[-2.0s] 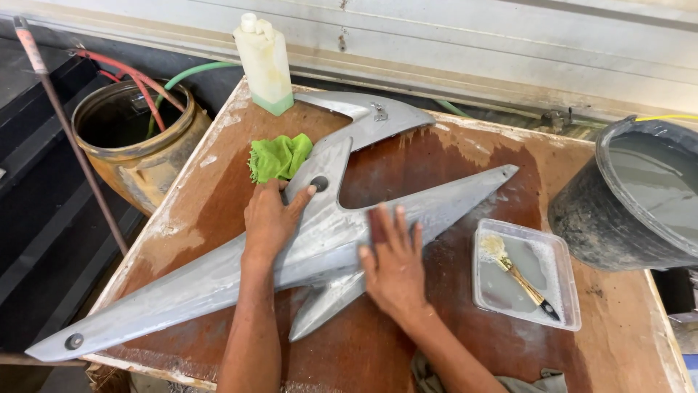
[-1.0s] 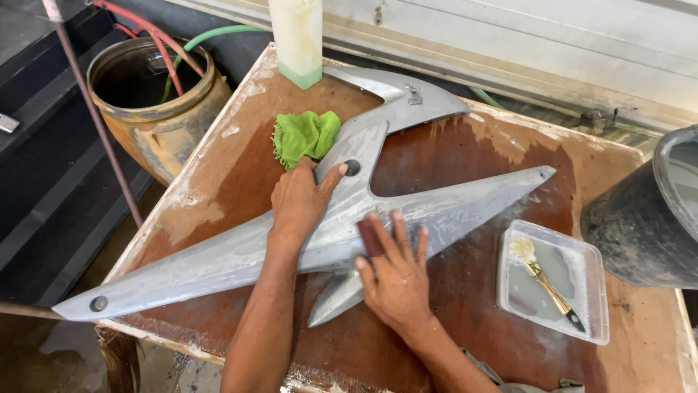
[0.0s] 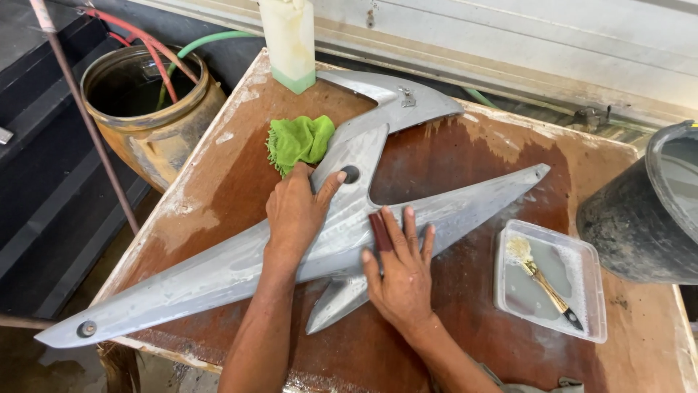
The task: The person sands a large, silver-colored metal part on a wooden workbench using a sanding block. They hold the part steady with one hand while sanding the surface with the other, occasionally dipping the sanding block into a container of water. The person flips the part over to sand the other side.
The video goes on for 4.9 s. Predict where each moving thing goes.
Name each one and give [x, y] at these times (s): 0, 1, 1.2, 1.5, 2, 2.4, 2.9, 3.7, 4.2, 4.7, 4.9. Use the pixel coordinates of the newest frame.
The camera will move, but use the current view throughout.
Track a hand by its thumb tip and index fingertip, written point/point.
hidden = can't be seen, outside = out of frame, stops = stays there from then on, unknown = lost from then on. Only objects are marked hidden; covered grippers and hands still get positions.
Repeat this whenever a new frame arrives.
long silver fairing panel: [336, 238] [337, 240] [338, 241] [338, 242] [334, 243] [330, 244] [340, 242] [346, 241] [351, 236] stops
dark red sanding block: [381, 231] [368, 244] [373, 239] [377, 233] [359, 247] [354, 250] [380, 239] [396, 233] [415, 222] [408, 227] [404, 227]
right hand: [364, 253]/[373, 225] [359, 261]/[364, 239] [360, 260]/[366, 235] [363, 253]/[369, 230] [349, 269]/[354, 243] [346, 270]/[352, 240] [370, 259]/[376, 235] [386, 253]/[394, 224] [403, 241]/[407, 223] [397, 245]/[401, 223] [396, 245]/[399, 229]

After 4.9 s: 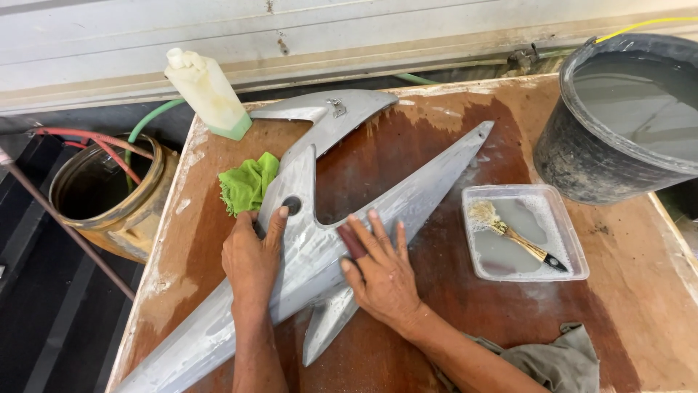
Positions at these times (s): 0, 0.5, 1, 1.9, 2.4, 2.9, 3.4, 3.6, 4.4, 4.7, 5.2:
dark red sanding block: [351, 240] [360, 232] [340, 242] [346, 235] [358, 225] [374, 216] [371, 219] [339, 249] [332, 250] [342, 242] [336, 250]
right hand: [347, 261]/[349, 243] [351, 253]/[352, 222] [334, 262]/[332, 229] [339, 257]/[340, 230] [347, 248]/[348, 219] [363, 239]/[367, 210] [362, 242]/[361, 219] [338, 269]/[337, 240] [333, 269]/[330, 236] [339, 265]/[338, 235] [334, 270]/[334, 237]

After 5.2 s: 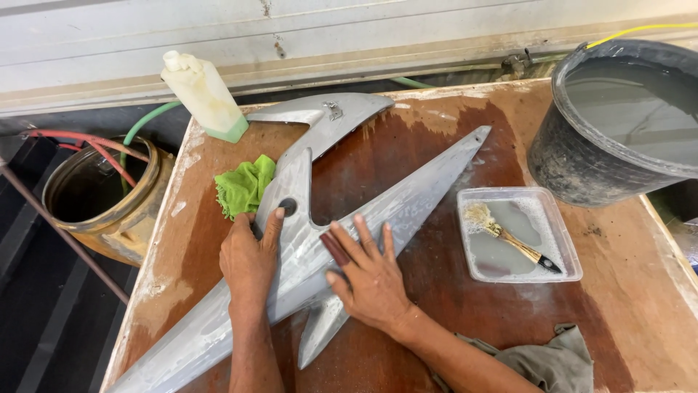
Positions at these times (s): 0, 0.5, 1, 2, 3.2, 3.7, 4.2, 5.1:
long silver fairing panel: [304, 265] [303, 266] [305, 263] [306, 262] [307, 263] [308, 263] [306, 262] [290, 274]
dark red sanding block: [335, 249] [332, 256] [351, 239] [376, 214] [393, 201] [401, 198] [386, 210] [310, 269]
right hand: [333, 268]/[333, 236] [331, 276]/[330, 248] [347, 258]/[347, 239] [367, 237]/[368, 208] [388, 220]/[388, 194] [391, 220]/[393, 193] [374, 234]/[377, 205] [309, 291]/[311, 259]

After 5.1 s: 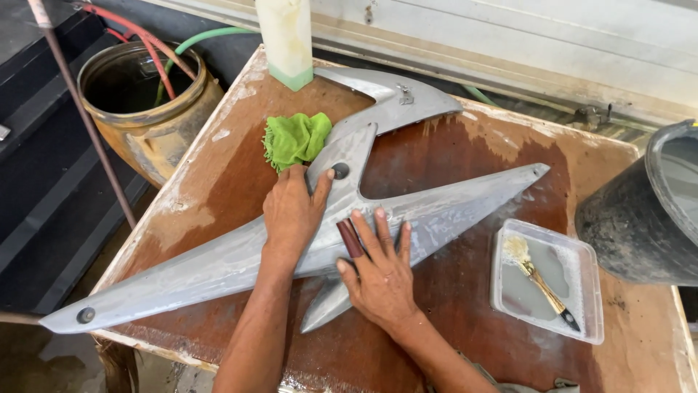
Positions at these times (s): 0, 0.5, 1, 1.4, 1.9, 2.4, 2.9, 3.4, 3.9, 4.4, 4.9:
long silver fairing panel: [325, 236] [327, 240] [326, 239] [326, 240] [324, 240] [331, 241] [334, 241] [333, 242] [333, 241] [334, 240] [342, 237]
dark red sanding block: [350, 238] [356, 236] [361, 224] [363, 221] [355, 225] [372, 223] [392, 217] [393, 219] [375, 226] [373, 230] [394, 225]
right hand: [345, 259]/[352, 229] [349, 255]/[356, 223] [349, 248]/[356, 219] [350, 243]/[357, 219] [346, 247]/[354, 215] [364, 241]/[370, 207] [375, 238]/[381, 224] [376, 239]/[385, 218] [365, 246]/[373, 215] [368, 249]/[373, 222] [388, 243]/[390, 230]

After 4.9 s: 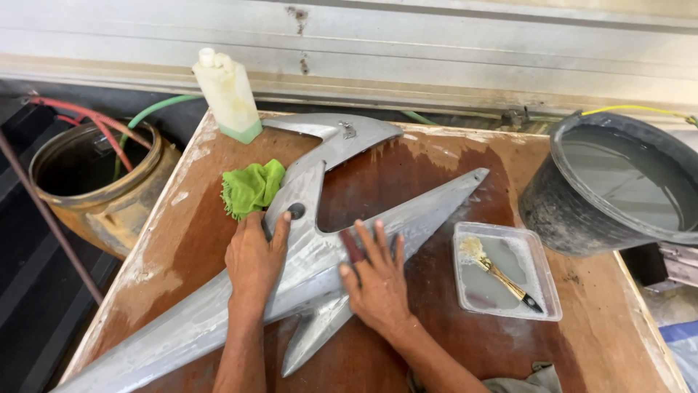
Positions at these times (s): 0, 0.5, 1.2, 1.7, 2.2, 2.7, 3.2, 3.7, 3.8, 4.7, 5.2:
long silver fairing panel: [305, 269] [303, 265] [304, 259] [305, 260] [306, 258] [307, 261] [310, 260] [315, 259] [315, 260] [304, 262] [289, 270]
dark red sanding block: [351, 247] [378, 228] [354, 235] [387, 213] [389, 210] [383, 215] [390, 212] [372, 225] [382, 218] [393, 206] [368, 223]
left hand: [285, 217]/[263, 221] [287, 213]/[264, 218] [289, 215]/[261, 213] [287, 216]/[262, 215] [287, 216]/[265, 216] [292, 217]/[270, 218] [339, 248]/[316, 221] [358, 265]/[346, 232] [360, 266]/[348, 233] [381, 282]/[342, 229] [354, 295]/[315, 239]
right hand: [348, 265]/[350, 252] [367, 246]/[370, 244] [354, 250]/[354, 241] [378, 230]/[379, 245] [382, 227]/[380, 219] [373, 233]/[378, 236] [382, 227]/[384, 246] [373, 240]/[378, 252] [382, 233]/[385, 248] [389, 222]/[388, 232] [368, 234]/[370, 250]

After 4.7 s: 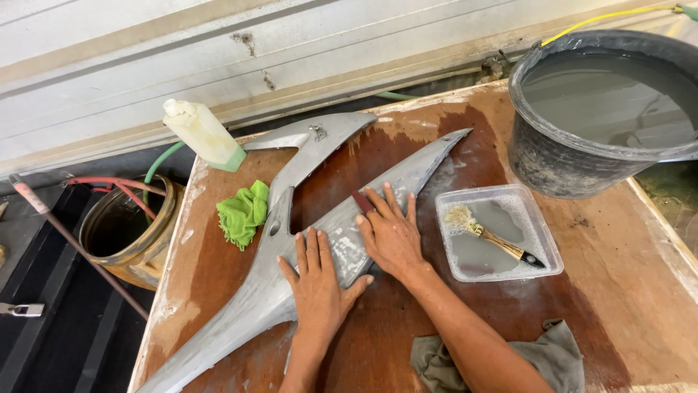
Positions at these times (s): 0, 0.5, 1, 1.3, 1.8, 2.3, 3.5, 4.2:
long silver fairing panel: [290, 275] [277, 285] [268, 282] [269, 282] [266, 285] [266, 285] [266, 291] [262, 297]
dark red sanding block: [363, 203] [341, 226] [342, 220] [339, 226] [341, 221] [356, 209] [345, 226] [350, 214]
left hand: [370, 278]/[320, 237] [345, 296]/[296, 252] [325, 276]/[289, 249] [313, 265]/[292, 243] [312, 263]/[293, 238] [314, 263]/[293, 239] [316, 265]/[293, 242] [314, 269]/[285, 249]
right hand: [359, 220]/[366, 228] [339, 237]/[351, 251] [341, 235]/[344, 230] [335, 244]/[346, 244] [338, 236]/[346, 235] [351, 225]/[362, 232] [342, 244]/[357, 248] [344, 233]/[351, 222]

